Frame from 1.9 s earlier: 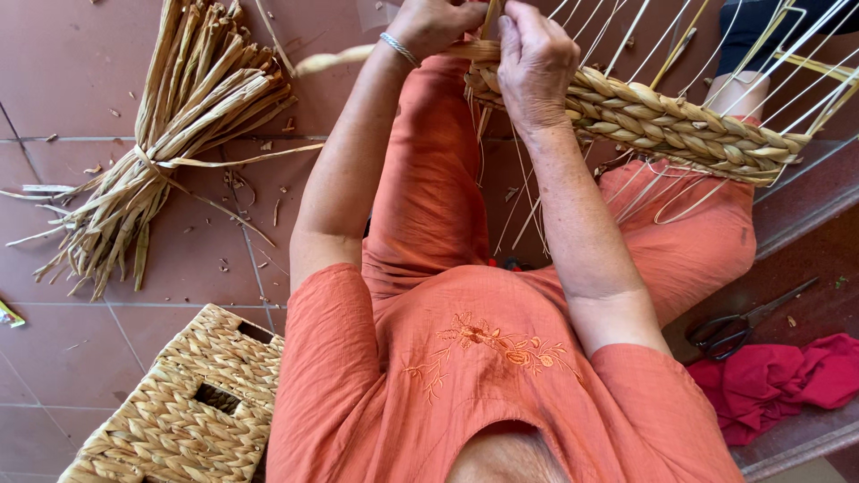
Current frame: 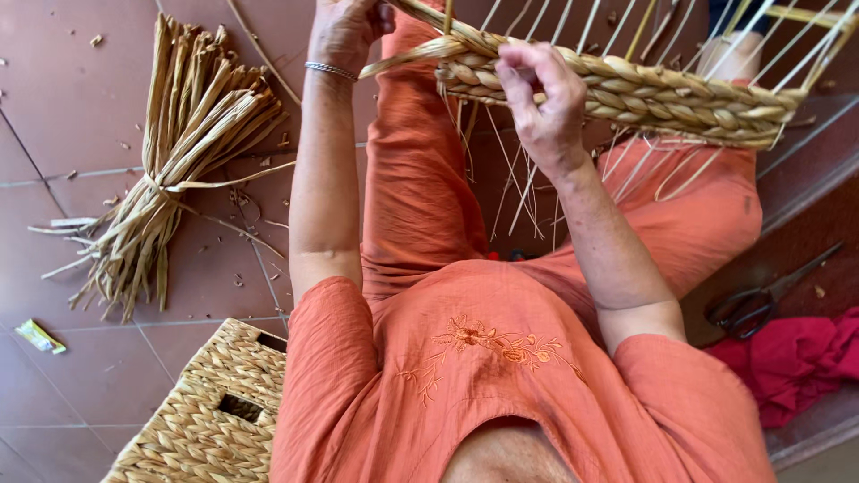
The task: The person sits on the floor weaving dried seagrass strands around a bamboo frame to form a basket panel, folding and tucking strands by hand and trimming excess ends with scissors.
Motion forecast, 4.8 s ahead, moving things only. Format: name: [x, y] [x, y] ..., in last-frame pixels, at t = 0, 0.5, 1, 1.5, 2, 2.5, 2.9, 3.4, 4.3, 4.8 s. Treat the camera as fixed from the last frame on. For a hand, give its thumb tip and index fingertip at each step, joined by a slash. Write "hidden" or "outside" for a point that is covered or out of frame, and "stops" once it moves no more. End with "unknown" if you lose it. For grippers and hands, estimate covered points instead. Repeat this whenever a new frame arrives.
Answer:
woven seagrass panel on frame: [624, 97] [625, 84] [619, 79] [624, 81] [626, 82] [634, 83] [628, 85] [613, 77] [629, 88] [630, 86]
dried seagrass weaving strand: hidden [335, 76] [369, 19] outside outside outside [465, 10] [610, 35] [606, 108] [648, 132]
right hand: [503, 62]/[502, 55] [448, 6]/outside outside outside [472, 5]/outside outside outside [726, 49]/[728, 46] [561, 101]/[554, 89] outside

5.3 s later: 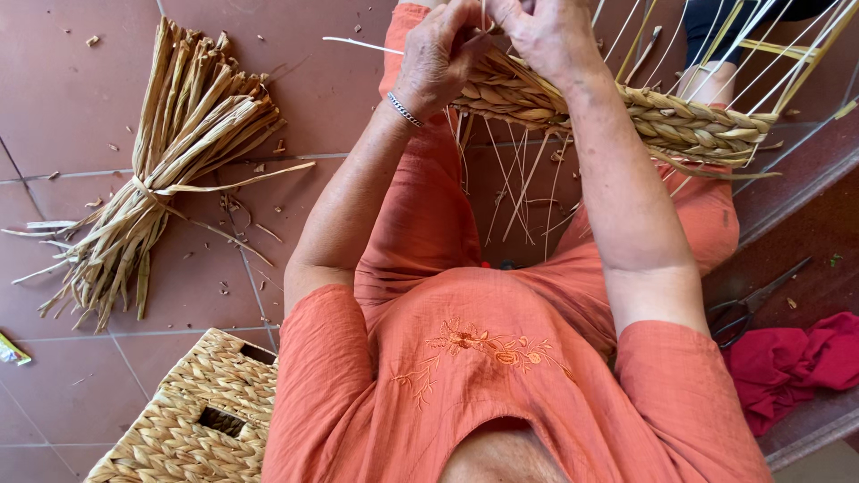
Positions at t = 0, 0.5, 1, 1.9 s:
dried seagrass weaving strand: [644, 150] [574, 39] [620, 81] [605, 61]
left hand: [486, 36]/[478, 25] [483, 38]/[474, 34] [488, 18]/[477, 8] [475, 41]/[470, 35]

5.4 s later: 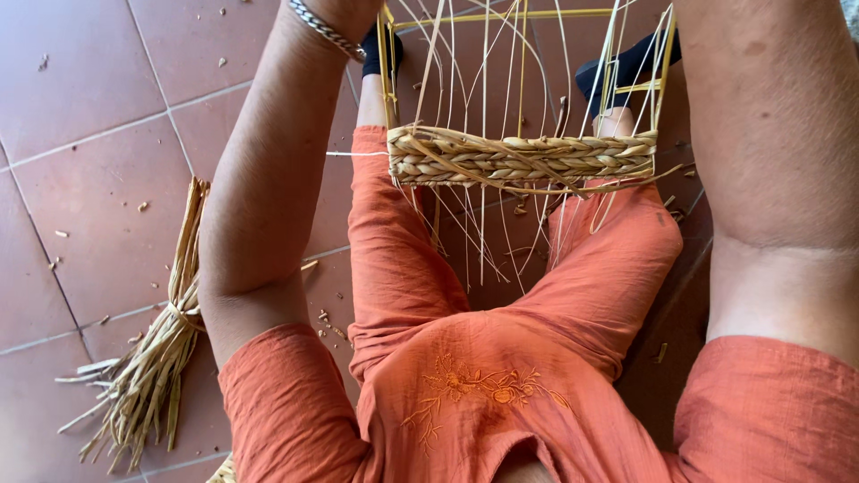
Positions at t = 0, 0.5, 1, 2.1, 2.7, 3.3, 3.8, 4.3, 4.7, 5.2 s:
woven seagrass panel on frame: [523, 154] [523, 154] [523, 154] [507, 194] [522, 181] [540, 167] stops
black-handled scissors: [741, 318] [741, 318] [741, 318] [741, 318] [715, 287] [670, 232] [478, 197] [469, 199] [468, 201] [458, 206]
thin pale binding strip: hidden hidden hidden hidden hidden hidden [343, 167] [333, 179] [326, 181] [340, 168]

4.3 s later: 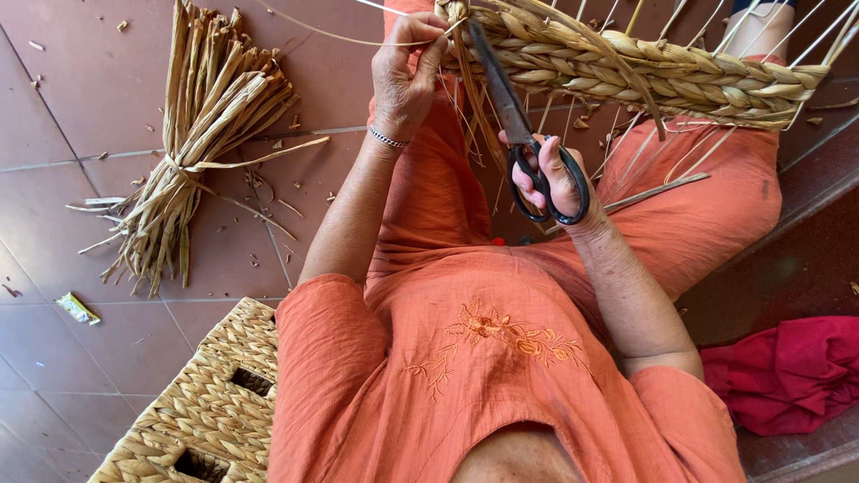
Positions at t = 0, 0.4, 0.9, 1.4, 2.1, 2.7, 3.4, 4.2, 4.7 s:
woven seagrass panel on frame: [631, 70] [636, 72] [635, 73] [634, 70] [626, 69] [598, 88] [598, 88] [598, 88] [578, 58]
black-handled scissors: [522, 137] [517, 134] [500, 138] [500, 132] [525, 159] [632, 161] [572, 162] [634, 215] [772, 285]
thin pale binding strip: [342, 38] [332, 40] [353, 21] [385, 9] [468, 40] [546, 68] [507, 132] [607, 122] hidden
left hand: [443, 38]/[439, 36] [453, 45]/[448, 43] [436, 26]/[433, 22] [438, 21]/[439, 20] outside [545, 138]/[548, 130] [514, 180]/[524, 183] [559, 196]/[567, 195] outside
right hand: [554, 139]/[503, 138] [559, 127]/[494, 135] [520, 139]/[483, 147] [530, 122]/[478, 135] [539, 182]/[513, 164] [638, 198]/[608, 145] [616, 255]/[585, 220] [614, 239]/[614, 230] [757, 287]/[759, 289]

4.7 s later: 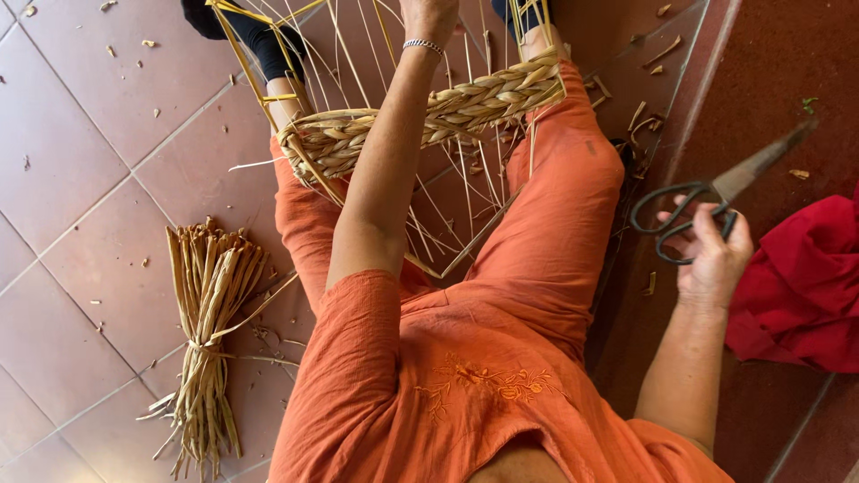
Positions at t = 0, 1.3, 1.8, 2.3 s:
black-handled scissors: [715, 197] [757, 218] [755, 221] [768, 205]
left hand: outside [447, 6]/[429, 18] unknown
right hand: [703, 206]/[709, 207] [752, 227]/[759, 224] [747, 234]/[759, 226] [718, 216]/[729, 203]

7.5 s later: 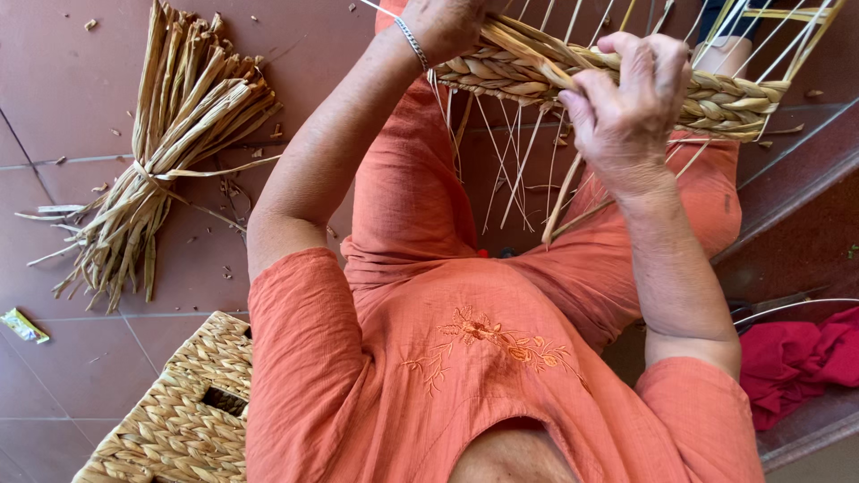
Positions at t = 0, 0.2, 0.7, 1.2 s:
dried seagrass weaving strand: [550, 70] [600, 50] [557, 62] [484, 51]
left hand: [487, 6]/[490, 13] [476, 10]/[495, 14] outside outside
right hand: [572, 97]/[584, 88] [589, 53]/[594, 47] outside [515, 5]/outside

